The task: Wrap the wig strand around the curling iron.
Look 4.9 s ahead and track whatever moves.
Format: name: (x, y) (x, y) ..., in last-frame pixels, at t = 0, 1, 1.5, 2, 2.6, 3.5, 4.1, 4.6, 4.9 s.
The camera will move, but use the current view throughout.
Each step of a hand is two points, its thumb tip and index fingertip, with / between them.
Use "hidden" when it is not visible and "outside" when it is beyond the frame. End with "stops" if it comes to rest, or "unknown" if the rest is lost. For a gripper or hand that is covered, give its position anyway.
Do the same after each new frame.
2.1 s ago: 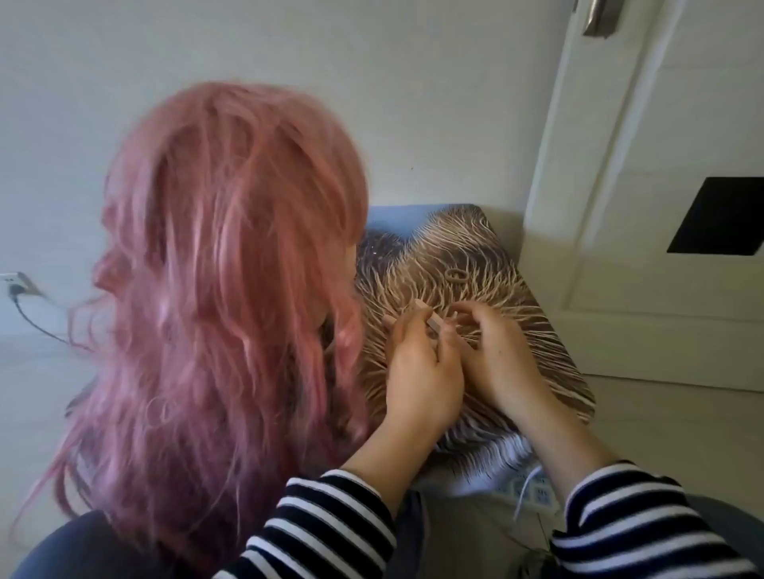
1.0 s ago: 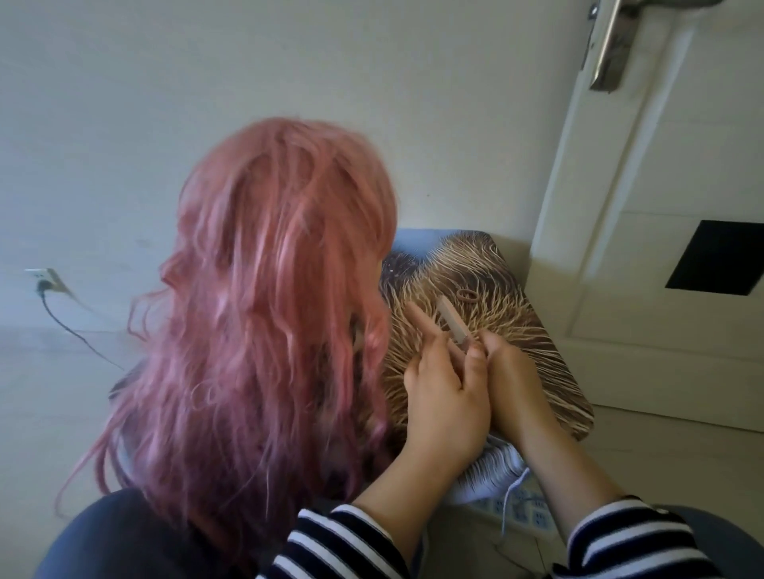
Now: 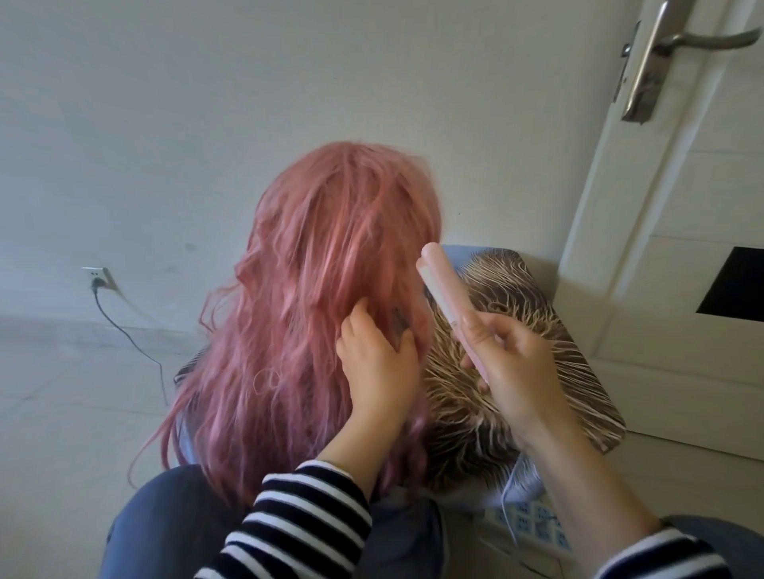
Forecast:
pale pink curling iron: (460, 313) (444, 352) (428, 292) (421, 278) (423, 281) (418, 254) stops
pink wig strand: (384, 328) (377, 318) (390, 301) (400, 300) (389, 302) (394, 283) (403, 275) (392, 244) (390, 238)
left hand: (407, 328)/(363, 296) (378, 301)/(380, 301) (396, 301)/(402, 298) (402, 318)/(405, 309) (351, 299)/(343, 253) (404, 302)/(373, 258) (398, 279)/(405, 281) (395, 229)/(397, 213) (397, 221)/(379, 209)
right hand: (464, 311)/(456, 315) (451, 321)/(447, 382) (430, 258)/(425, 321) (410, 266)/(410, 289) (420, 272)/(411, 288) (420, 258)/(402, 265) (413, 258)/(410, 267) stops

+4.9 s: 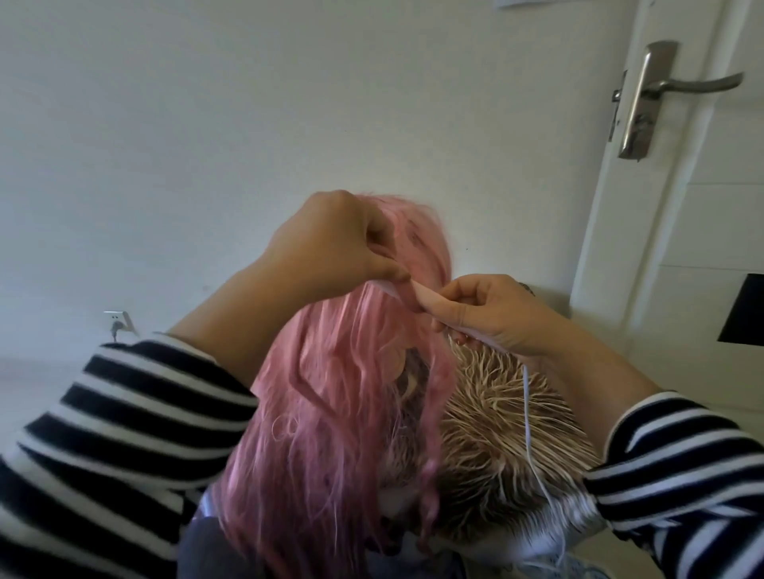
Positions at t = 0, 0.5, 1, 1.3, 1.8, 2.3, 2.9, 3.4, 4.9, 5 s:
pink wig strand: (406, 286) (399, 264) (394, 268) (400, 277) (414, 300) (416, 304) (415, 300) (403, 293) stops
left hand: (412, 272)/(394, 261) (386, 238)/(374, 241) (357, 246)/(363, 248) (364, 259)/(368, 260) (398, 318)/(406, 313) (412, 342)/(411, 313) (402, 297)/(414, 282) (402, 262)/(401, 246) (367, 263)/(365, 265) (374, 270)/(370, 274)
right hand: (426, 305)/(427, 311) (426, 306)/(423, 309) (429, 316)/(420, 314) (429, 319)/(416, 314) (430, 330)/(416, 308) (433, 326)/(424, 309) (430, 331)/(427, 311) (429, 329)/(422, 313) (441, 330)/(420, 312) (441, 330)/(418, 310)

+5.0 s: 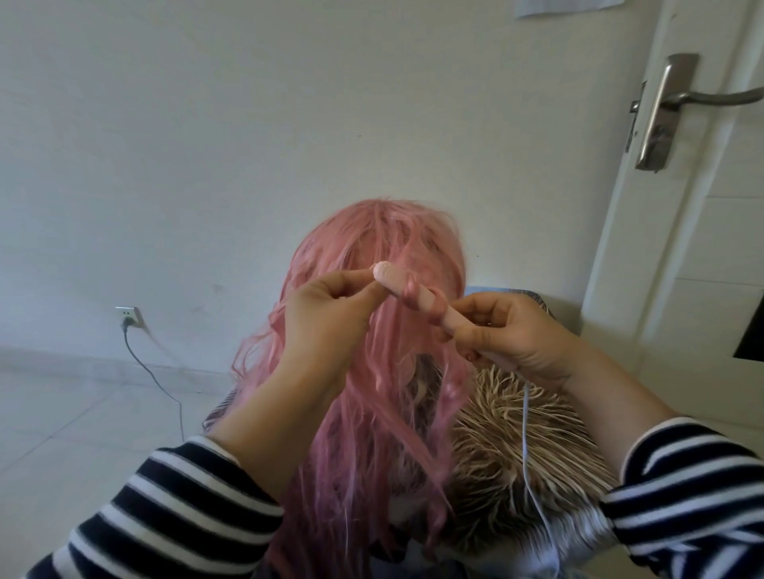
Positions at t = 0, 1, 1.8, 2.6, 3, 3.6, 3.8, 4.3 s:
pink wig strand: (418, 296) (422, 312) (420, 314) (414, 307) (416, 303) (417, 300) (414, 305) (413, 310)
left hand: (393, 275)/(389, 279) (414, 332)/(419, 334) (394, 318)/(401, 305) (402, 273)/(386, 258) (398, 270)/(385, 271) (401, 303)/(399, 315) (404, 317)/(405, 330) (406, 326)/(414, 339)
right hand: (460, 338)/(434, 316) (440, 342)/(437, 331) (443, 341)/(440, 330) (445, 343)/(442, 325) (452, 346)/(442, 328) (443, 332)/(438, 328) (444, 336)/(434, 329) (442, 337)/(433, 332)

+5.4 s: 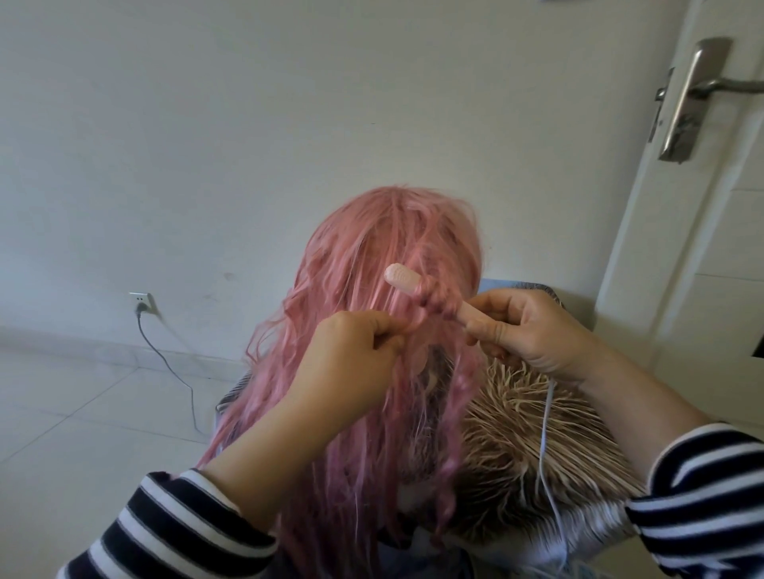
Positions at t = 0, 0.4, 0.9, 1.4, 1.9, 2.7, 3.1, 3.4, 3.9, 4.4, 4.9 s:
pink wig strand: (437, 297) (433, 298) (432, 293) (439, 281) (450, 273) (445, 286) (446, 287) (440, 290) (435, 287) stops
left hand: (402, 333)/(421, 326) (399, 288)/(404, 280) (423, 257)/(426, 242) (422, 244)/(414, 248) (425, 266)/(430, 263) (429, 300)/(427, 308) (402, 288)/(415, 286) (415, 277)/(419, 268) (437, 256)/(430, 241) (420, 250)/(409, 253) (417, 250)/(402, 255)
right hand: (462, 324)/(452, 317) (459, 322)/(457, 325) (463, 325)/(452, 317) (474, 325)/(457, 318) (480, 317)/(457, 317) (470, 321)/(452, 316) (467, 315)/(455, 315) (461, 319)/(456, 323) (462, 325)/(448, 310) (459, 323)/(446, 317) (456, 327)/(443, 318)

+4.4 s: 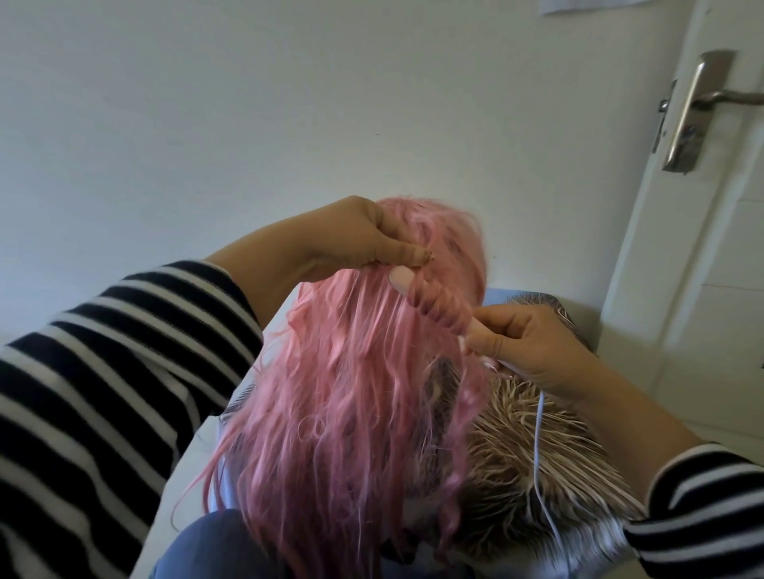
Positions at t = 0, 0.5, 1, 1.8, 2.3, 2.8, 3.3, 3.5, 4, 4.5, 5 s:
pink wig strand: (439, 303) (437, 305) (438, 305) (443, 298) (445, 304) (443, 306) (438, 305) (438, 304) (442, 310) (437, 302) (410, 284)
left hand: (424, 263)/(414, 265) (422, 262)/(407, 267) (427, 262)/(400, 265) (427, 242)/(400, 252) (411, 277)/(410, 291) (403, 321)/(396, 325) (391, 269)/(378, 286) (392, 273)/(376, 291) (417, 349)/(426, 357) (399, 304)/(401, 313) (372, 263)/(373, 275)
right hand: (464, 336)/(450, 329) (460, 340)/(448, 330) (462, 336)/(456, 338) (470, 334)/(460, 338) (466, 329)/(459, 343) (465, 335)/(451, 332) (470, 339)/(452, 337) (471, 339)/(453, 335) (467, 338)/(451, 332) (467, 335)/(459, 332) (473, 335)/(462, 336)

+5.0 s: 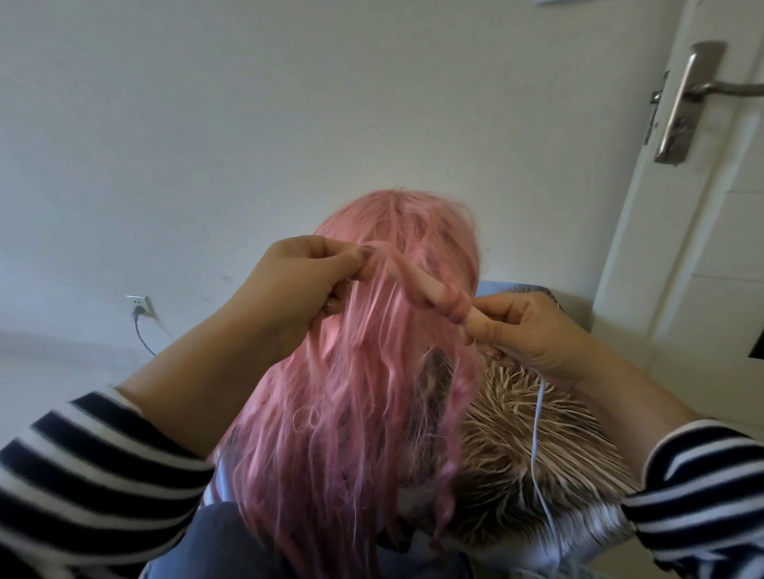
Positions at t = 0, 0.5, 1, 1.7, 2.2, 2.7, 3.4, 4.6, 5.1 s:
pink wig strand: (403, 275) (407, 320) (419, 329) (421, 325) (397, 308) (382, 284) (415, 318) (381, 269) (378, 294)
left hand: (365, 254)/(366, 266) (408, 361)/(407, 331) (415, 323)/(437, 344) (416, 320)/(435, 337) (385, 286)/(401, 302) (372, 296)/(386, 316) (413, 308)/(413, 331) (360, 255)/(379, 278) (363, 285)/(376, 310)
right hand: (466, 325)/(455, 326) (462, 326)/(452, 325) (475, 331)/(452, 324) (482, 326)/(450, 310) (480, 325)/(450, 315) (477, 324)/(454, 320) (487, 329)/(454, 314) (482, 335)/(448, 318) (469, 341)/(457, 330)

